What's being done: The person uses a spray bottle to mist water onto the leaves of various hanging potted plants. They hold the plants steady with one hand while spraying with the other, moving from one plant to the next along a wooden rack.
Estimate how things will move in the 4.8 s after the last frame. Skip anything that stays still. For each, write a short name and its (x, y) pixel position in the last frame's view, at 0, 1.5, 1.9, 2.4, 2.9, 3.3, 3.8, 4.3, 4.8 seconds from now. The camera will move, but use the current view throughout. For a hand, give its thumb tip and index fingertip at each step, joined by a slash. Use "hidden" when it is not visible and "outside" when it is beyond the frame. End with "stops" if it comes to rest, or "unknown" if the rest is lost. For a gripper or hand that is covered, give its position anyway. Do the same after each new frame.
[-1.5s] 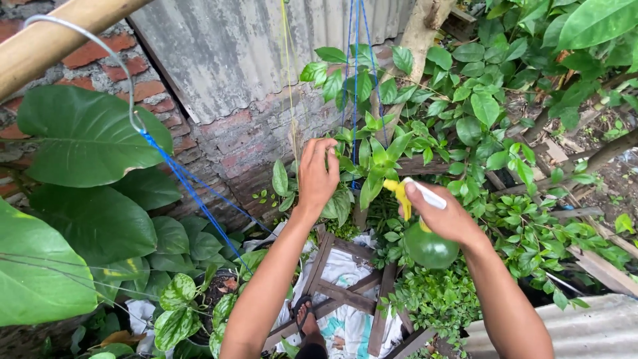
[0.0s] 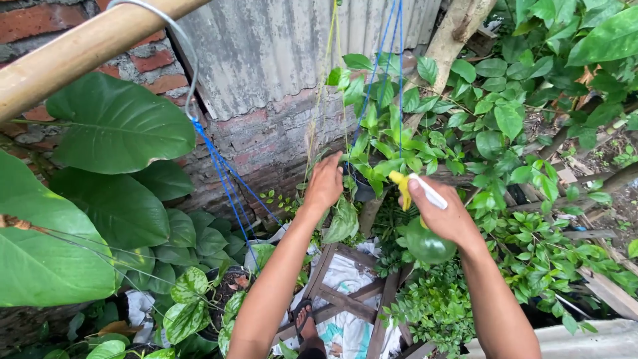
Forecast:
green spray bottle with yellow nozzle: (426, 231) (442, 245) (423, 200) (441, 191) (437, 231) (439, 255) (427, 281) (423, 274) (415, 275)
bright green potted plant with blue strings: (373, 168) (374, 162) (367, 165) (374, 156) (381, 154) (387, 157) stops
variegated potted plant with yellow strings: (334, 214) (334, 214) (334, 214) (334, 214) (334, 214) (332, 197) (334, 193) (334, 193) (328, 199)
left hand: (339, 172)/(342, 154) (353, 168)/(360, 163) (343, 170)/(349, 165) (346, 162)/(351, 155) (364, 181)/(344, 161) (370, 201)/(361, 194) (357, 234)/(354, 233) (344, 223)/(349, 234) (344, 219)/(326, 232)
right hand: (411, 185)/(410, 203) (445, 217)/(425, 219) (420, 178)/(405, 185) (449, 165)/(420, 181) (441, 210)/(411, 212) (436, 229)/(414, 233) (413, 251)/(403, 265) (412, 242)/(399, 257) (401, 250)/(388, 259)

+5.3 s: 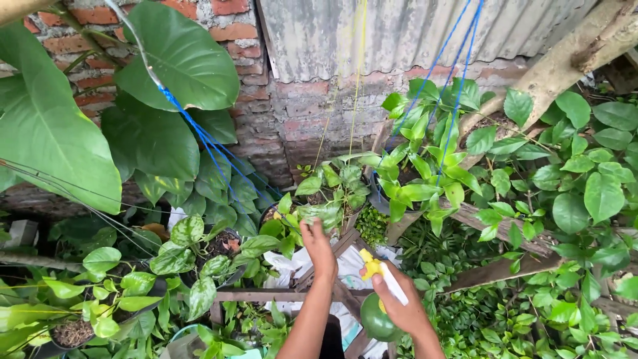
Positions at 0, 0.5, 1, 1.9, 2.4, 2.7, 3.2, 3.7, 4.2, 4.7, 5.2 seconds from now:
green spray bottle with yellow nozzle: (380, 305) (375, 296) (374, 298) (377, 317) (381, 320) (374, 327) (378, 303) (377, 302) (373, 300) (374, 300) (378, 302)
variegated potted plant with yellow strings: (332, 192) (340, 193) (336, 196) (337, 204) (336, 208) (332, 207) (340, 205) (334, 202) (333, 202) (338, 199) (335, 206)
left hand: (316, 220)/(304, 216) (333, 214)/(302, 216) (299, 212)/(303, 230) (320, 238)/(328, 243) (321, 247)/(339, 273) (337, 260)/(319, 244) (360, 244)/(347, 245) (334, 236)/(331, 238) (331, 230)/(335, 239) (331, 229)/(331, 234) (336, 257)/(336, 249)
right hand: (376, 274)/(362, 275) (371, 268)/(357, 266) (369, 271)/(356, 269) (370, 283)/(358, 295) (374, 287)/(362, 288) (365, 296)/(351, 296) (375, 275)/(362, 269) (376, 274)/(361, 266) (374, 266)/(358, 266) (375, 273)/(359, 264) (378, 278)/(363, 267)

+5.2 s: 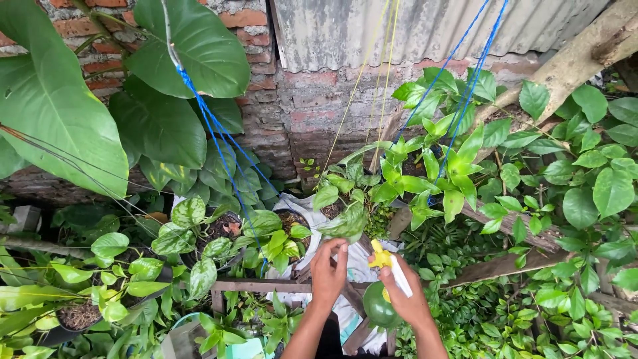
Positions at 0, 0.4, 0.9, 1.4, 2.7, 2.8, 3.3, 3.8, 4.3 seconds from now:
green spray bottle with yellow nozzle: (386, 293) (382, 303) (383, 292) (390, 281) (395, 277) (395, 281) (400, 285) (406, 296) (389, 264)
variegated potted plant with yellow strings: (344, 197) (346, 202) (347, 204) (347, 201) (348, 194) (345, 195) (354, 198) (351, 197) (355, 182)
left hand: (345, 248)/(344, 240) (340, 242)/(334, 237) (314, 236)/(318, 228) (328, 211)/(325, 206) (312, 206)/(319, 198) (312, 204)/(311, 191) (325, 195)/(332, 186) (327, 210)/(322, 200) (327, 186)/(323, 177)
right hand: (386, 269)/(371, 259) (385, 268)/(368, 277) (380, 267)/(367, 257) (377, 255)/(367, 247) (395, 248)/(380, 249) (393, 251)/(379, 254) (394, 260)/(387, 248) (404, 260)/(389, 258) (382, 236)/(375, 225)

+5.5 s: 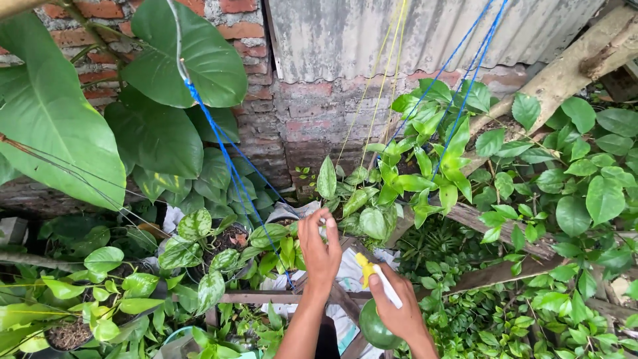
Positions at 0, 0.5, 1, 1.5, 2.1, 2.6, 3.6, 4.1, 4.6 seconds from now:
green spray bottle with yellow nozzle: (380, 311) (385, 303) (387, 299) (396, 293) (406, 298) (435, 302) (438, 348) (485, 310) (513, 320)
bright green potted plant with blue strings: (423, 176) (423, 176) (423, 176) (423, 176) (423, 176) (423, 176) (413, 214) (414, 204) (424, 209)
left hand: (329, 222)/(328, 212) (355, 229)/(337, 211) (343, 227)/(333, 208) (346, 229)/(341, 224) (354, 217)/(354, 237) (411, 224)/(405, 206) (376, 192)/(384, 182) (381, 192)/(389, 183) (391, 199)/(399, 189)
right hand: (373, 273)/(367, 282) (384, 271)/(371, 265) (385, 270)/(370, 265) (402, 273)/(385, 257) (409, 277)/(397, 265) (456, 274)/(427, 272) (433, 315)/(414, 296) (517, 292)/(490, 277) (492, 270)/(491, 288)

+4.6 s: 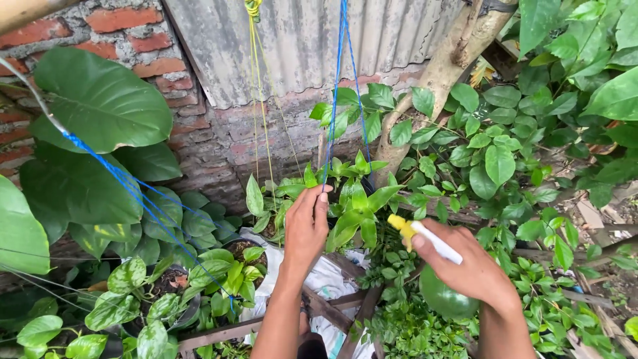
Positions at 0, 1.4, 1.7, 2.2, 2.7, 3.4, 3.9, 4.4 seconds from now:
green spray bottle with yellow nozzle: (439, 278) (407, 256) (414, 261) (425, 271) (457, 279) (421, 331) (406, 299) (413, 306)
bright green potted plant with blue strings: (351, 199) (344, 174) (343, 175) (354, 183) (377, 211) (348, 206) (343, 205) (348, 204)
left hand: (323, 197)/(330, 187) (309, 189)/(306, 171) (323, 182)/(322, 172) (387, 136)/(358, 110) (411, 158)/(420, 158) (354, 151)/(370, 149) (346, 149)/(364, 146) (349, 153)/(370, 151)
right hand: (413, 239)/(419, 255) (384, 218)/(384, 229) (392, 223)/(386, 212) (428, 230)/(404, 236) (477, 234)/(445, 227) (408, 298)/(392, 302) (416, 266)/(392, 257) (403, 270)/(403, 283)

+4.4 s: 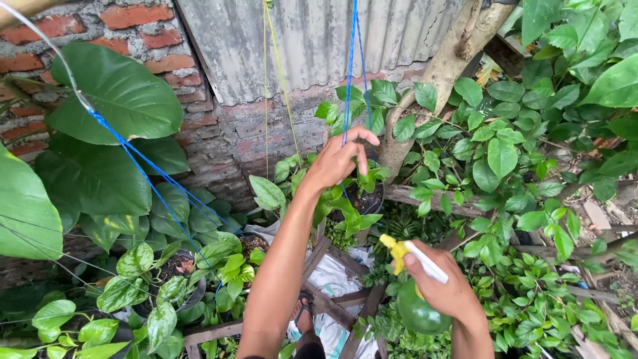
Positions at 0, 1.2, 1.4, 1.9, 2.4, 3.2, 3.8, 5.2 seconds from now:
green spray bottle with yellow nozzle: (419, 295) (423, 250) (423, 248) (414, 255) (417, 269) (376, 276) (395, 285) (406, 292)
bright green potted plant with blue strings: (355, 194) (345, 192) (344, 192) (347, 196) (357, 192) (351, 186) (378, 188) (378, 190)
left hand: (355, 146)/(376, 144) (341, 151)/(362, 144) (340, 150)/(361, 144) (350, 148)/(368, 144) (359, 145)/(353, 131) (341, 169)/(348, 158) (370, 181)/(383, 178) (364, 180)/(371, 178)
right hand: (408, 259)/(409, 273) (416, 204)/(418, 227) (416, 200)/(414, 221) (396, 210)/(388, 228) (423, 245)/(402, 234) (361, 237)/(356, 249) (389, 252)/(378, 248) (413, 254)/(389, 250)

